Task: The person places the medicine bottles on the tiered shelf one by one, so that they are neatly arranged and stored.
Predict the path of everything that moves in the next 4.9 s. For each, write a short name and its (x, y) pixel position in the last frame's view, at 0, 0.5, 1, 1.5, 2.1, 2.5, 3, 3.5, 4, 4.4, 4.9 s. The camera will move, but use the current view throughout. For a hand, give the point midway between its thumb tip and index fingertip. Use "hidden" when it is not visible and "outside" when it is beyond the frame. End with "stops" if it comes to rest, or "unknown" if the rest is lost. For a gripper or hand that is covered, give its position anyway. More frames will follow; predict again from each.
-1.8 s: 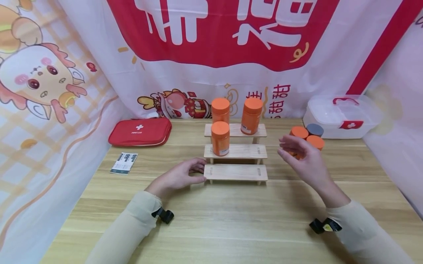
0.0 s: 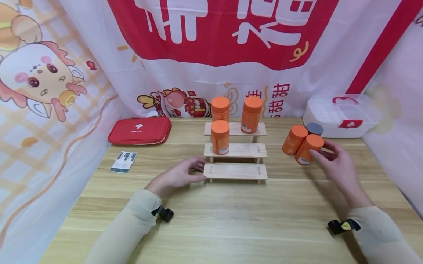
orange medicine bottle: (309, 150) (309, 149) (309, 149) (313, 151) (316, 152) (316, 150) (306, 146) (296, 142) (285, 137) (270, 137) (257, 137)
right hand: (312, 143) (310, 142) (310, 142) (313, 144) (318, 145) (317, 143) (308, 139) (298, 135) (287, 130) (272, 128) (257, 128)

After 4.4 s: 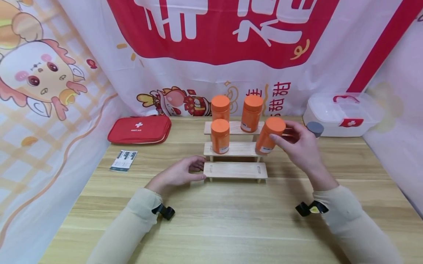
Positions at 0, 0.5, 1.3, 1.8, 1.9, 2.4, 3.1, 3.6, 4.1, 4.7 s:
orange medicine bottle: (270, 136) (256, 136) (251, 136) stops
right hand: (272, 127) (257, 127) (250, 129) (251, 129) (251, 129) (251, 129) (269, 129) (304, 132) (323, 133) (313, 130)

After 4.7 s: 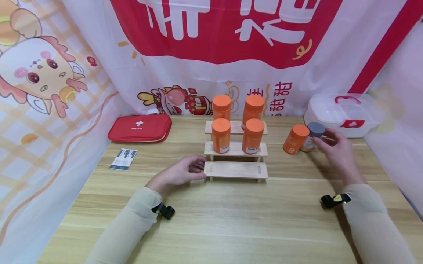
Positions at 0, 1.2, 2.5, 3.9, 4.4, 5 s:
gray-capped medicine bottle: (313, 136) (314, 139) (321, 146) (279, 153) (262, 158) (239, 159)
right hand: (314, 130) (314, 132) (323, 139) (279, 148) (262, 154) (238, 155)

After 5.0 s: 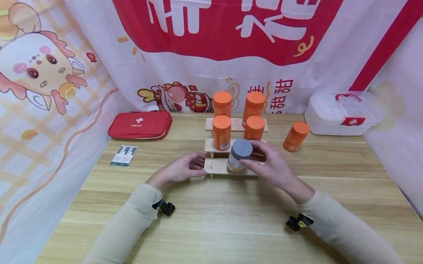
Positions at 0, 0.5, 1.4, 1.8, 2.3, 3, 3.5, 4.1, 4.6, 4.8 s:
gray-capped medicine bottle: (239, 156) (228, 156) (221, 155) stops
right hand: (239, 153) (226, 152) (219, 151) (219, 151) (233, 152) (277, 144) (297, 140) (302, 131) (296, 129) (296, 130)

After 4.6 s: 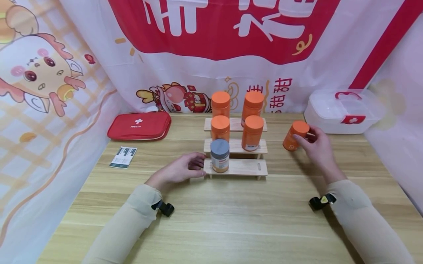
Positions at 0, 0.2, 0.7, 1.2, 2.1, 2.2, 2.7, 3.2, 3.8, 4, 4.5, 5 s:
orange medicine bottle: (295, 136) (295, 135) (295, 136) (297, 136) (298, 140) (297, 141) (292, 146) (277, 152) (257, 155) (254, 156) (252, 158) hidden
right hand: (295, 128) (296, 129) (296, 128) (298, 129) (299, 133) (299, 134) (292, 139) (277, 145) (257, 149) (253, 151) (251, 152) unknown

